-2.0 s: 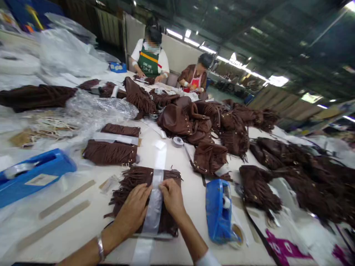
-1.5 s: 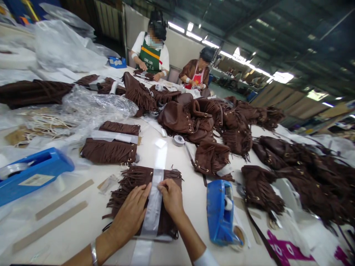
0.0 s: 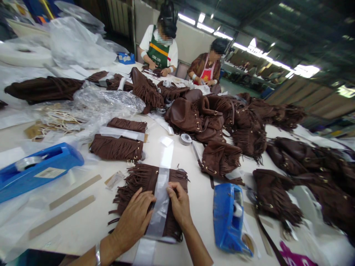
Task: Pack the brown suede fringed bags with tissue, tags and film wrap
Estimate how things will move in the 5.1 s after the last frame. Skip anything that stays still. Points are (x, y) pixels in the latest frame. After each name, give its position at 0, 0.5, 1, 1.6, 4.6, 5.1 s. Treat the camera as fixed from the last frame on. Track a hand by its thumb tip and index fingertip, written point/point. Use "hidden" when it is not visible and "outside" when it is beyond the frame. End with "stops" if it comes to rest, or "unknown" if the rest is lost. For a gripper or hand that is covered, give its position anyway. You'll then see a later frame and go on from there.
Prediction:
left hand: (151, 210)/(157, 203) (152, 208)/(154, 208) (149, 208)/(155, 194) (153, 207)/(158, 206) unknown
right hand: (170, 189)/(168, 190) (169, 188)/(167, 189) (166, 186)/(167, 183) (166, 187)/(163, 187) outside outside

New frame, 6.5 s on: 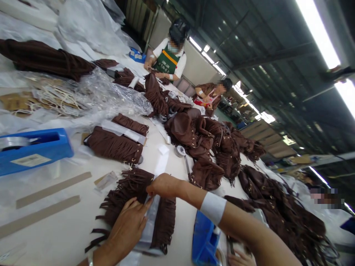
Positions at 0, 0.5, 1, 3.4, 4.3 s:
left hand: (145, 214)/(155, 201) (145, 215)/(155, 201) (144, 214)/(154, 197) (149, 217)/(148, 198) (145, 215)/(150, 200)
right hand: (155, 193)/(152, 196) (151, 192)/(149, 191) (151, 193)/(148, 186) outside (159, 193)/(158, 193)

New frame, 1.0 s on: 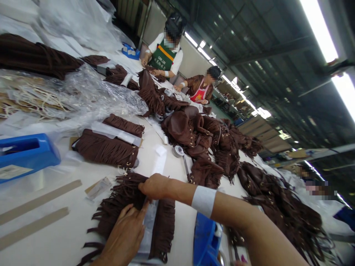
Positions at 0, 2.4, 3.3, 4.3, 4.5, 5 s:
right hand: (148, 199)/(145, 191) outside (157, 199)/(156, 198) unknown

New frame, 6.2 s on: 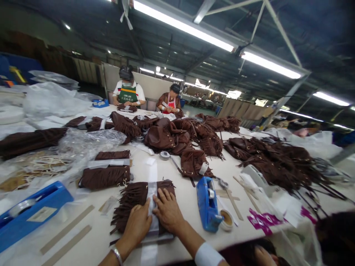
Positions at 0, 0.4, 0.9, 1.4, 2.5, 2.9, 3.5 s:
left hand: (148, 214)/(150, 200) (148, 214)/(149, 201) (156, 207)/(157, 192) (151, 196)/(149, 180) (149, 208)/(147, 191) (141, 205)/(141, 191) (120, 222)/(116, 225)
right hand: (154, 210)/(153, 195) (151, 211)/(148, 197) (159, 204)/(159, 188) (162, 194)/(165, 180) (159, 217)/(161, 199) (166, 212)/(167, 196) (166, 197)/(170, 198)

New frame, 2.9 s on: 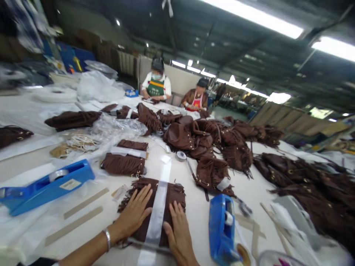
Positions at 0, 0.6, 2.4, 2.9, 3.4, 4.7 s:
brown suede fringed bag: (154, 211) (152, 212) hidden (151, 148) (140, 163) (123, 152)
white tissue strip: (158, 212) (157, 212) hidden (151, 147) (136, 161) (127, 150)
left hand: (147, 205)/(150, 189) (124, 216)/(121, 215) (109, 137)/(108, 135) (116, 142)/(123, 150) unknown
right hand: (171, 221)/(175, 203) (174, 204)/(178, 205) unknown

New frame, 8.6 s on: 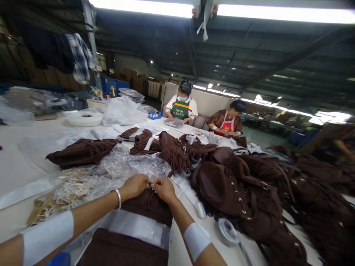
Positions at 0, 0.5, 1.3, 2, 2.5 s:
brown suede fringed bag: (133, 231) (135, 226) (137, 227) (139, 220) (132, 239)
left hand: (150, 185)/(147, 183) (152, 181)/(148, 184) (151, 178)/(146, 183) (152, 185)/(149, 189) (145, 188)/(144, 183)
right hand: (153, 185)/(151, 186) (155, 181)/(152, 180) (162, 183)/(158, 181) (156, 184)/(155, 185) (173, 188)/(171, 183)

